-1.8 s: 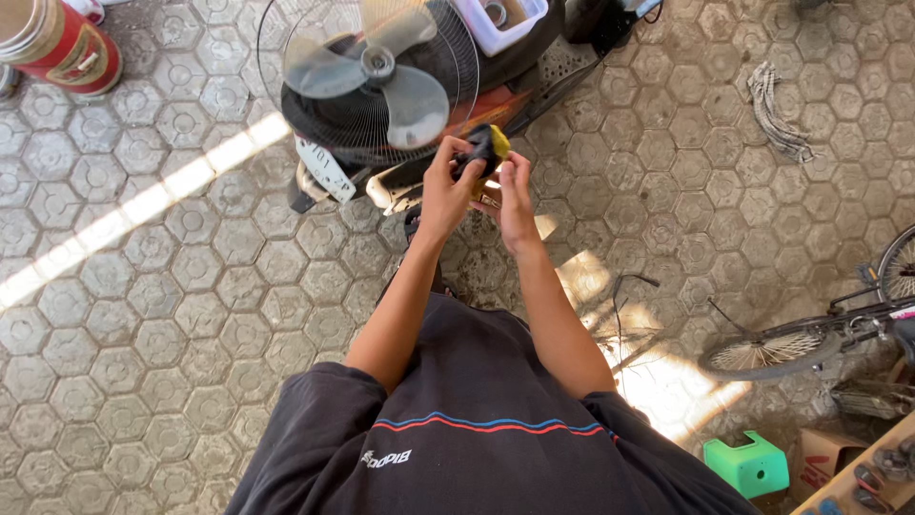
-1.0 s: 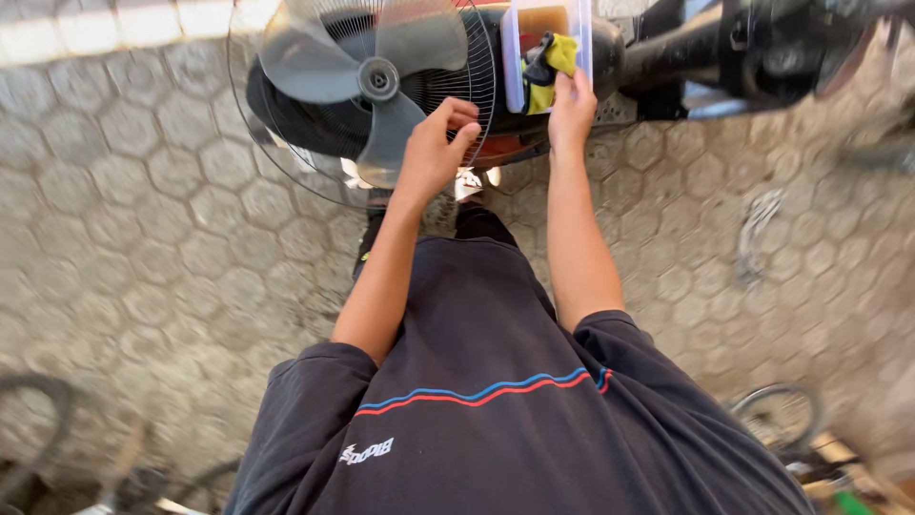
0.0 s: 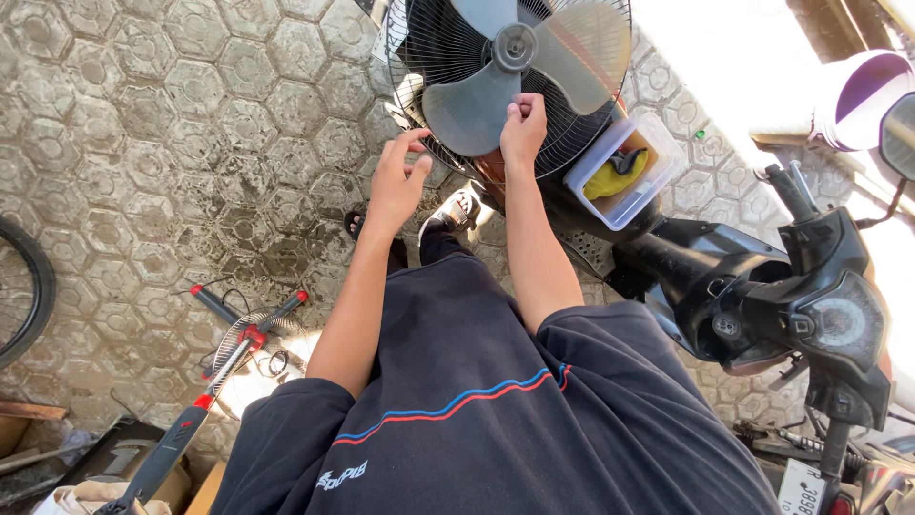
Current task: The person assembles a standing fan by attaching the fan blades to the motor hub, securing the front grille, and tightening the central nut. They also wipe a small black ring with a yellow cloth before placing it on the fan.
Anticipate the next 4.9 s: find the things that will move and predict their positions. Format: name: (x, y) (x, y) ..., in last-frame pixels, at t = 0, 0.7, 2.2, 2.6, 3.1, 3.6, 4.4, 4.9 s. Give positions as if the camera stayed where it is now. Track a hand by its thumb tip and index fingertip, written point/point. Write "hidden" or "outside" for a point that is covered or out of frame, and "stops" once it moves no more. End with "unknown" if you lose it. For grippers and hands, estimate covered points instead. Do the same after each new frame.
translucent three-blade fan propeller: (515, 47) (325, 86) (170, 161) (450, 105) (567, 83) (583, 59) (534, 49) (494, 44)
black wire fan grille: (503, 57) (503, 57) (503, 57) (503, 57) (503, 57) (514, 61) (316, 44) (277, 90)
left hand: (427, 162)/(426, 131) (346, 153)/(309, 113) (237, 210)/(180, 188) (469, 182)/(422, 130) (488, 135)/(484, 98) (410, 90)/(401, 78) (274, 175)/(232, 175) (265, 226)/(226, 220)
right hand: (513, 104)/(516, 100) (382, 138)/(382, 132) (225, 227)/(224, 178) (429, 159)/(495, 109) (538, 103)/(593, 55) (559, 81)/(603, 36) (514, 72)/(555, 35) (468, 80)/(482, 27)

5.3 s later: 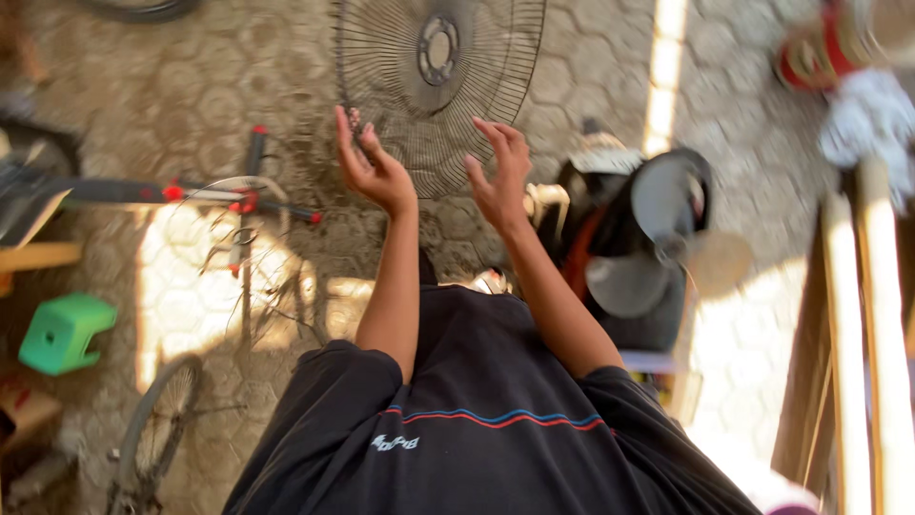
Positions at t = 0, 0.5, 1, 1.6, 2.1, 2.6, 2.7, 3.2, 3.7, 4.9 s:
black wire fan grille: (437, 50) (62, 33) (31, 77) (4, 41) outside outside outside outside outside outside
left hand: (364, 134)/(340, 112) (58, 106)/(7, 107) (7, 119)/outside outside outside outside outside outside outside outside
right hand: (467, 160)/(474, 123) (206, 122)/(174, 90) (73, 38)/outside outside outside outside outside outside outside outside

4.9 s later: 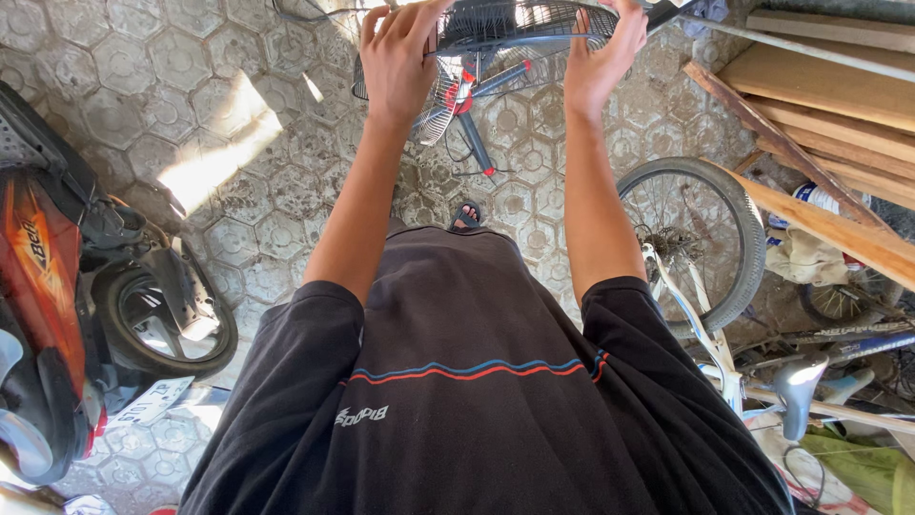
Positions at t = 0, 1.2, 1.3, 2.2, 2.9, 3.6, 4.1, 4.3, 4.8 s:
black wire fan grille: (493, 24) (480, 68) (483, 68) (470, 75) (472, 54) stops
left hand: (418, 37)/outside (428, 73)/(443, 47) (422, 85)/(445, 53) (433, 108)/(453, 77) (444, 143)/(454, 113) (264, 298)/(236, 287) (91, 469)/(95, 466) (39, 473)/(42, 469) outside
right hand: (581, 11)/outside (584, 60)/(590, 41) (583, 70)/(582, 51) (554, 122)/(560, 79) (491, 188)/(472, 187) (307, 284)/(284, 276) (124, 427)/(99, 432) (71, 417)/(45, 423) outside

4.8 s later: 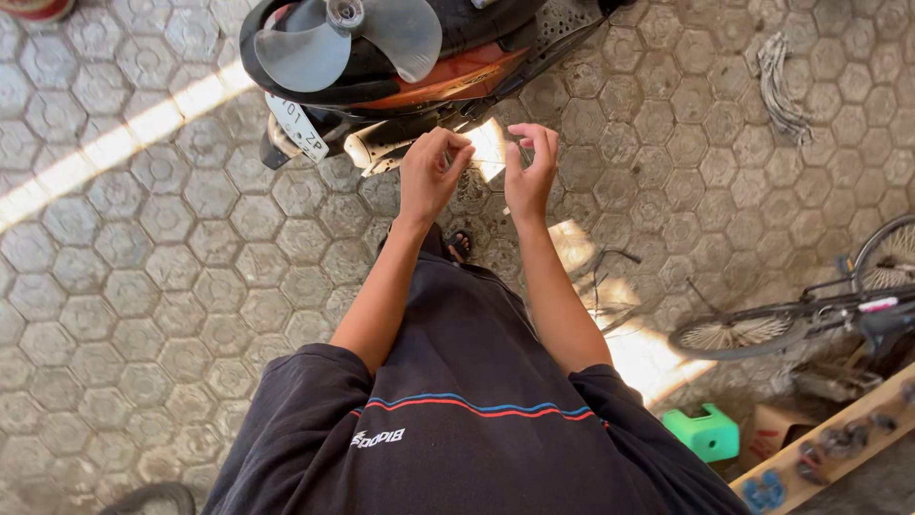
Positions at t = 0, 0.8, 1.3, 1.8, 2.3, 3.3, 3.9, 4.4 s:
left hand: (471, 148)/(462, 149) outside outside outside outside outside outside outside
right hand: (512, 146)/(514, 130) outside outside outside outside outside outside outside

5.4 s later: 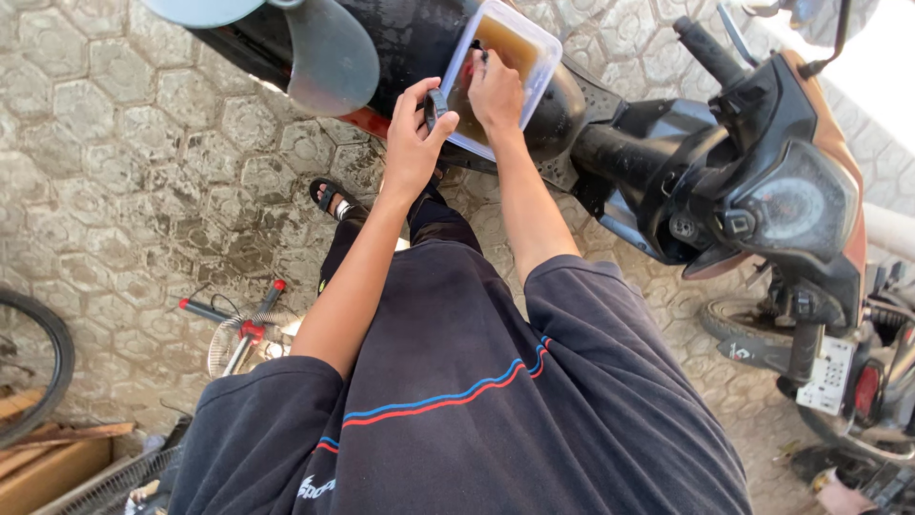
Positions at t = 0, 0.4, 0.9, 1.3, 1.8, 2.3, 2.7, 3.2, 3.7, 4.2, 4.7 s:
yellow and black cloth: (482, 89) (495, 79) (201, 169) outside outside outside outside outside (36, 269) outside (30, 301)
small black plastic ring: (433, 109) (417, 118) (251, 174) (72, 235) (6, 261) outside (13, 244) (22, 252) (82, 242) (101, 235) (91, 264)
left hand: (455, 116)/(439, 81) (387, 102)/(416, 83) (215, 138)/(240, 108) outside/(4, 219) outside outside outside outside (11, 291)/(19, 263) (84, 271)/(64, 262) (20, 295)/(50, 273)
right hand: (478, 51)/(482, 56) (482, 61)/(520, 52) (222, 157)/(211, 127) (1, 170)/outside outside outside outside outside outside/(27, 166) (24, 269)/outside (34, 240)/(75, 235)

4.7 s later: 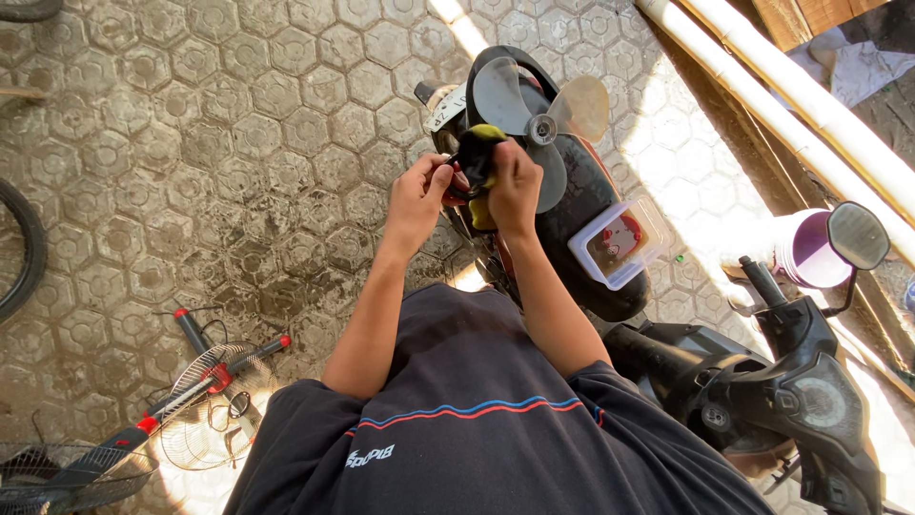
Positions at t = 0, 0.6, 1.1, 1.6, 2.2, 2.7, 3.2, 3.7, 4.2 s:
yellow and black cloth: (479, 164) (487, 153) (483, 138) (488, 158) (492, 170) (487, 160) (491, 191) (475, 174) (513, 174)
small black plastic ring: (460, 177) (466, 156) (454, 144) (465, 165) (473, 183) (461, 167) (460, 187) (456, 161) (467, 178)
left hand: (447, 163)/(459, 165) (467, 176)/(458, 143) (451, 149)/(448, 136) (450, 159)/(451, 147) (473, 195)/(466, 175) (460, 174)/(448, 173) (455, 185)/(449, 173) (463, 184)/(452, 173) (455, 177)/(455, 163)
right hand: (509, 140)/(489, 155) (492, 138)/(501, 125) (500, 145)/(494, 119) (503, 126)/(486, 129) (487, 149)/(495, 161) (498, 158)/(489, 136) (504, 146)/(489, 166) (473, 161)/(475, 137) (525, 153)/(509, 136)

